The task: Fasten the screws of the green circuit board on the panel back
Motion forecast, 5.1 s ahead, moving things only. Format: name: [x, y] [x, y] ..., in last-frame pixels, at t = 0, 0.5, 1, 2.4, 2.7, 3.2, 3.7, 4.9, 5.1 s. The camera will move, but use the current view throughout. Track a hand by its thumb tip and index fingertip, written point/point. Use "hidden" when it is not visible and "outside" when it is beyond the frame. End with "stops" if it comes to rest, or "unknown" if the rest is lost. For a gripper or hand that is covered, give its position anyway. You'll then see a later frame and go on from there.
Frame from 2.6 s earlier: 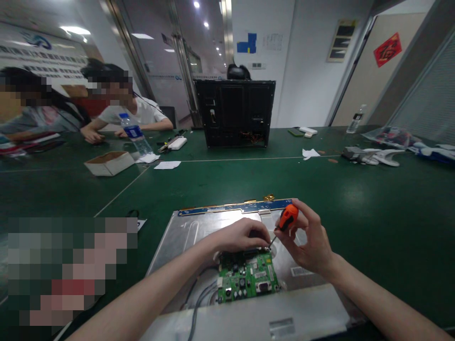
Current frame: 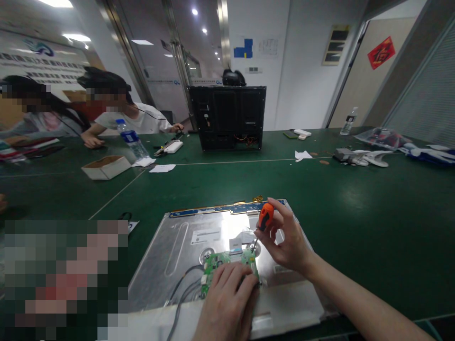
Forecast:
orange and black screwdriver: [264, 220] [267, 229] [276, 231] [274, 237] [273, 239] [273, 241] [271, 243] [267, 253] [267, 252]
right hand: [259, 232]/[266, 200] [261, 237]/[264, 209] [269, 241]/[276, 212] [267, 246]/[274, 216] [266, 248]/[273, 218] [267, 250]/[273, 221] [265, 253]/[271, 222] [267, 264]/[269, 236] [265, 263]/[269, 236]

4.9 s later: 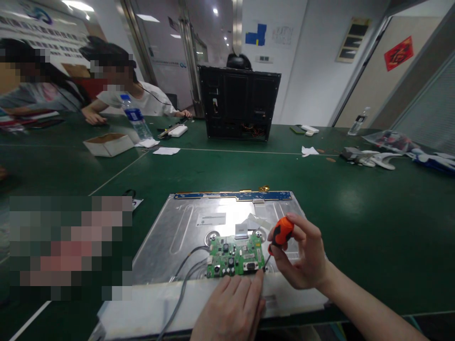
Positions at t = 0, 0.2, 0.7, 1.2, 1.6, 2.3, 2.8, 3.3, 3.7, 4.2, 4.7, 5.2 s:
right hand: [276, 249]/[286, 218] [274, 247]/[286, 218] [276, 250]/[284, 219] [274, 249]/[286, 220] [278, 251]/[285, 221] [279, 255]/[286, 223] [277, 251]/[295, 227] [280, 253]/[292, 226] [277, 254]/[288, 226] [280, 253]/[291, 225] [281, 254]/[287, 226] [277, 249]/[292, 223]

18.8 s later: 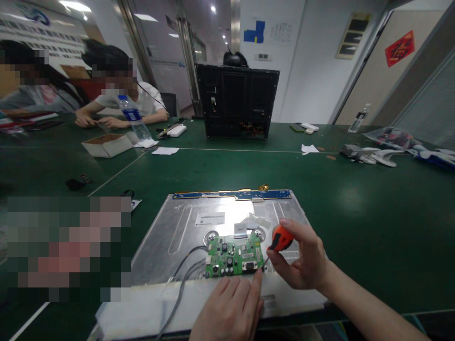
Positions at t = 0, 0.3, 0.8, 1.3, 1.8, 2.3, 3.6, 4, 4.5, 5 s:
right hand: [275, 250]/[280, 222] [279, 253]/[280, 222] [274, 249]/[283, 223] [279, 253]/[281, 223] [275, 251]/[281, 223] [276, 250]/[286, 223] [275, 251]/[275, 222] [277, 250]/[279, 221] [272, 249]/[278, 225] [266, 253]/[274, 220]

